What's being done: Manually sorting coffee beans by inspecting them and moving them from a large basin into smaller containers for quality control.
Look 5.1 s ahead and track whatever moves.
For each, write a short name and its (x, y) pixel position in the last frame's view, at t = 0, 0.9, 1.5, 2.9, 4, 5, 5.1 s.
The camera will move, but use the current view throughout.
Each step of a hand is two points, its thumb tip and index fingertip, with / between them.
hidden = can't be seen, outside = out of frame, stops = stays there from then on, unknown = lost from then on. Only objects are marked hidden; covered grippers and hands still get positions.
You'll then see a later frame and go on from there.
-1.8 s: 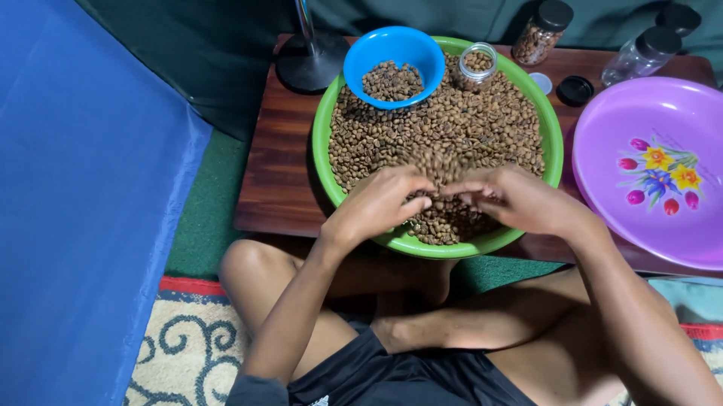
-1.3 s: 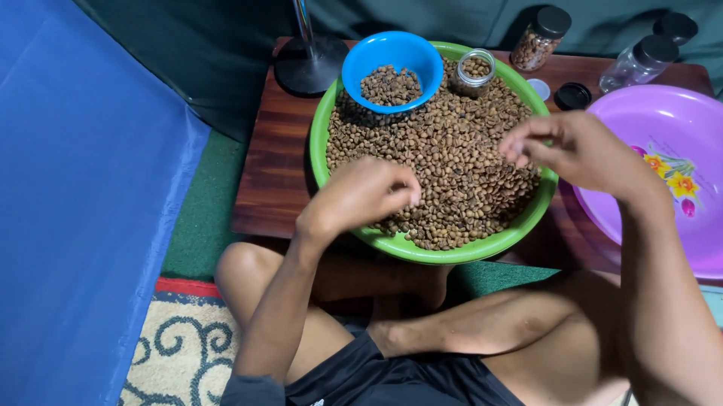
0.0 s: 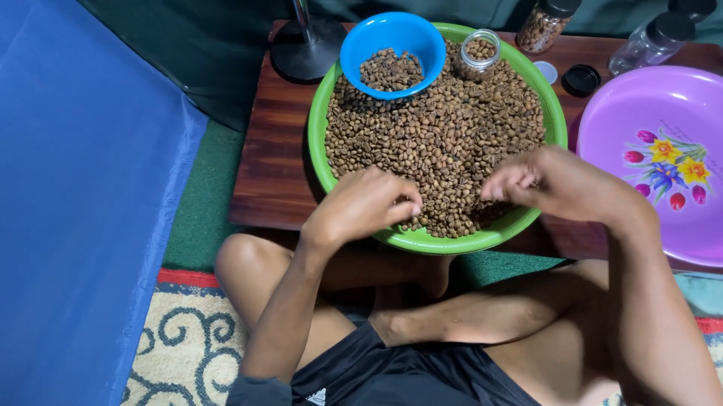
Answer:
left hand: (409, 210)/(414, 209) (380, 213)/(387, 212) (405, 152)/(415, 141) (378, 142)/(392, 125) (398, 132)/(413, 126) (401, 138)/(415, 130) (398, 138)/(411, 132)
right hand: (509, 198)/(487, 196) (534, 208)/(513, 206) (501, 154)/(480, 139) (510, 138)/(501, 124) (492, 138)/(490, 126) (450, 190)/(437, 182) (456, 180)/(443, 171)

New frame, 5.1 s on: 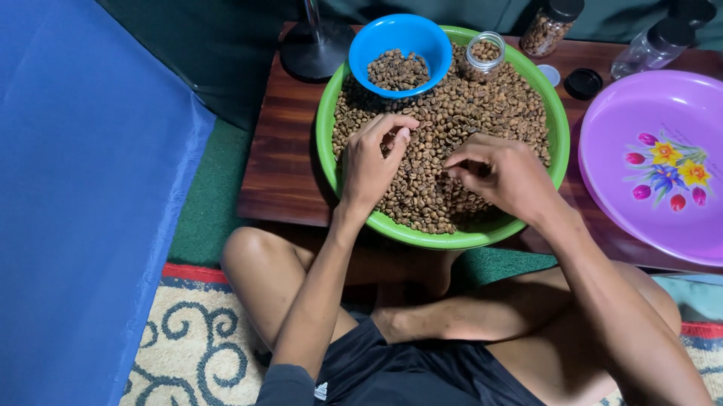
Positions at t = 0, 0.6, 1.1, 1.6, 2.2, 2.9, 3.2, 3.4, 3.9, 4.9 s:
left hand: (403, 132)/(416, 126) (425, 139)/(437, 125) (439, 181)/(440, 176) (442, 166)/(442, 161) (436, 160)/(449, 143) (428, 197)/(437, 185) (421, 203)/(434, 194) (430, 196)/(434, 189) (456, 152)/(463, 145) (449, 144)/(454, 136)
right hand: (460, 174)/(447, 166) (496, 144)/(486, 134) (505, 142)/(500, 126) (505, 184)/(483, 167) (492, 165)/(479, 156) (434, 57)/(426, 47) (485, 110)/(470, 103) (508, 173)/(488, 166) (488, 184)/(477, 166) (474, 177)/(464, 160)

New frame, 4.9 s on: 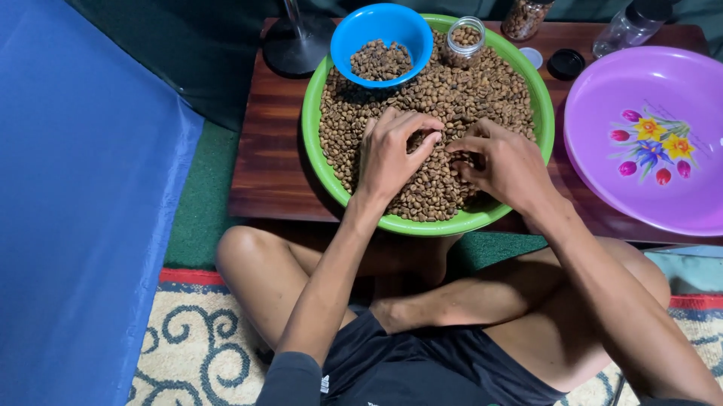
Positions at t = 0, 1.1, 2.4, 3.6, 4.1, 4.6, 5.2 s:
left hand: (436, 137)/(440, 129) (431, 138)/(437, 127) (421, 107)/(421, 97) (441, 161)/(449, 157) (442, 166)/(445, 157) (441, 148)/(441, 142) (431, 130)/(433, 121)
right hand: (463, 169)/(452, 152) (462, 152)/(456, 142) (439, 95)/(441, 94) (487, 166)/(475, 152) (479, 166)/(468, 147) (466, 154)/(464, 144) (477, 143)/(470, 132)

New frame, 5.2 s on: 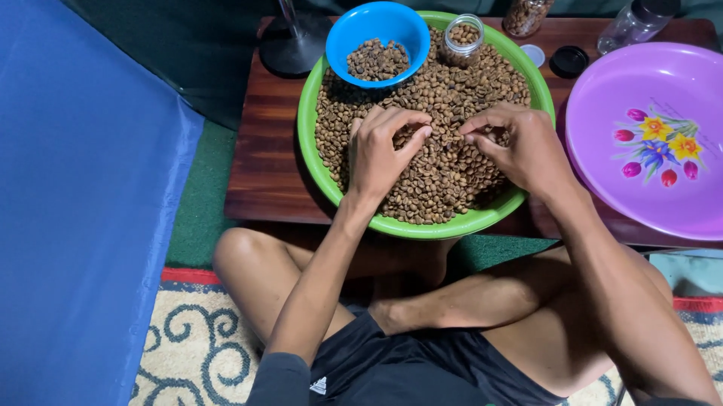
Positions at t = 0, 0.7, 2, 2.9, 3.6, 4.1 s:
single coffee bean: hidden hidden hidden hidden (447, 138) (467, 131)
right hand: (472, 145)/(465, 133) (458, 159)/(449, 150) (448, 162)/(442, 155) (445, 175)/(441, 165) (455, 147)/(453, 136) (474, 129)/(465, 128)

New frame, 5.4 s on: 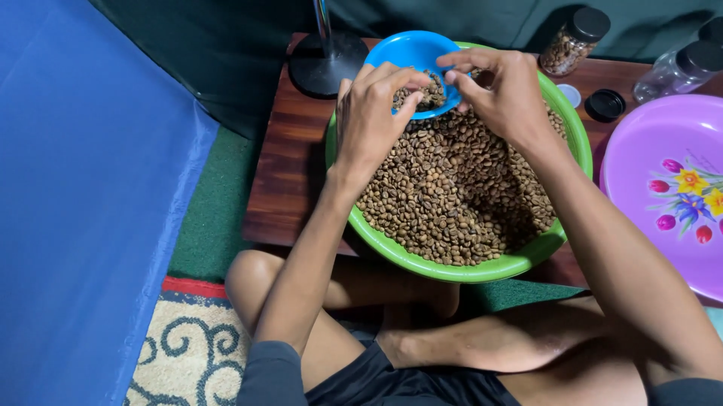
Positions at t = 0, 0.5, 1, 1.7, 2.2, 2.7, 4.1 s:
handful of coffee beans: hidden (447, 198) (466, 143) hidden hidden hidden hidden
left hand: (416, 95)/(426, 82) (396, 229)/(407, 150) (439, 161)/(450, 116) (409, 177)/(415, 165) (427, 203)/(432, 198) (424, 200)/(429, 192) (431, 197)/(436, 192)
right hand: (453, 80)/(443, 64) (487, 235)/(489, 153) (493, 184)/(479, 147) (540, 178)/(516, 159) (462, 214)/(451, 196) (465, 212)/(456, 194) (496, 175)/(494, 166)

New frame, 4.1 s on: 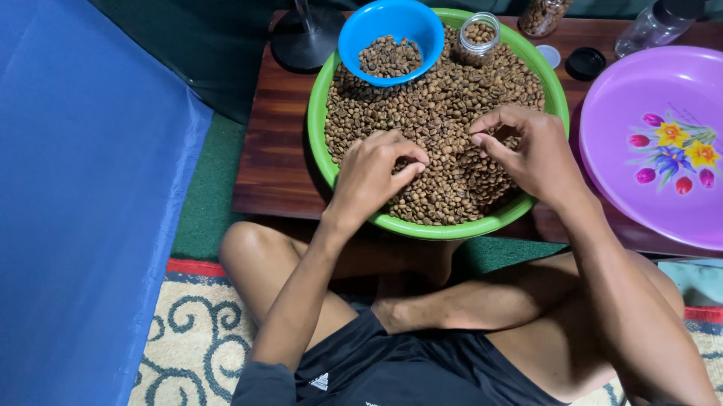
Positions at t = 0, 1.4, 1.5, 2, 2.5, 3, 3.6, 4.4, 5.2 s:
handful of coffee beans: hidden hidden hidden hidden (441, 158) (439, 117) hidden hidden hidden
handful of coffee beans: hidden hidden hidden hidden hidden hidden hidden (443, 174) (449, 125)
left hand: (416, 168)/(421, 162) (409, 150)/(417, 138) (400, 138)/(414, 124) (395, 173)/(408, 157) (413, 184)/(410, 110) (428, 116)/(411, 102) (384, 136)/(398, 106) (426, 216)/(406, 117) (425, 134)/(438, 104)
right hand: (479, 141)/(477, 132) (478, 154)/(446, 141) (496, 132)/(470, 113) (513, 153)/(499, 137) (460, 193)/(463, 116) (475, 134)/(470, 96) (516, 122)/(502, 104) (475, 221)/(473, 121) (469, 147)/(464, 113)

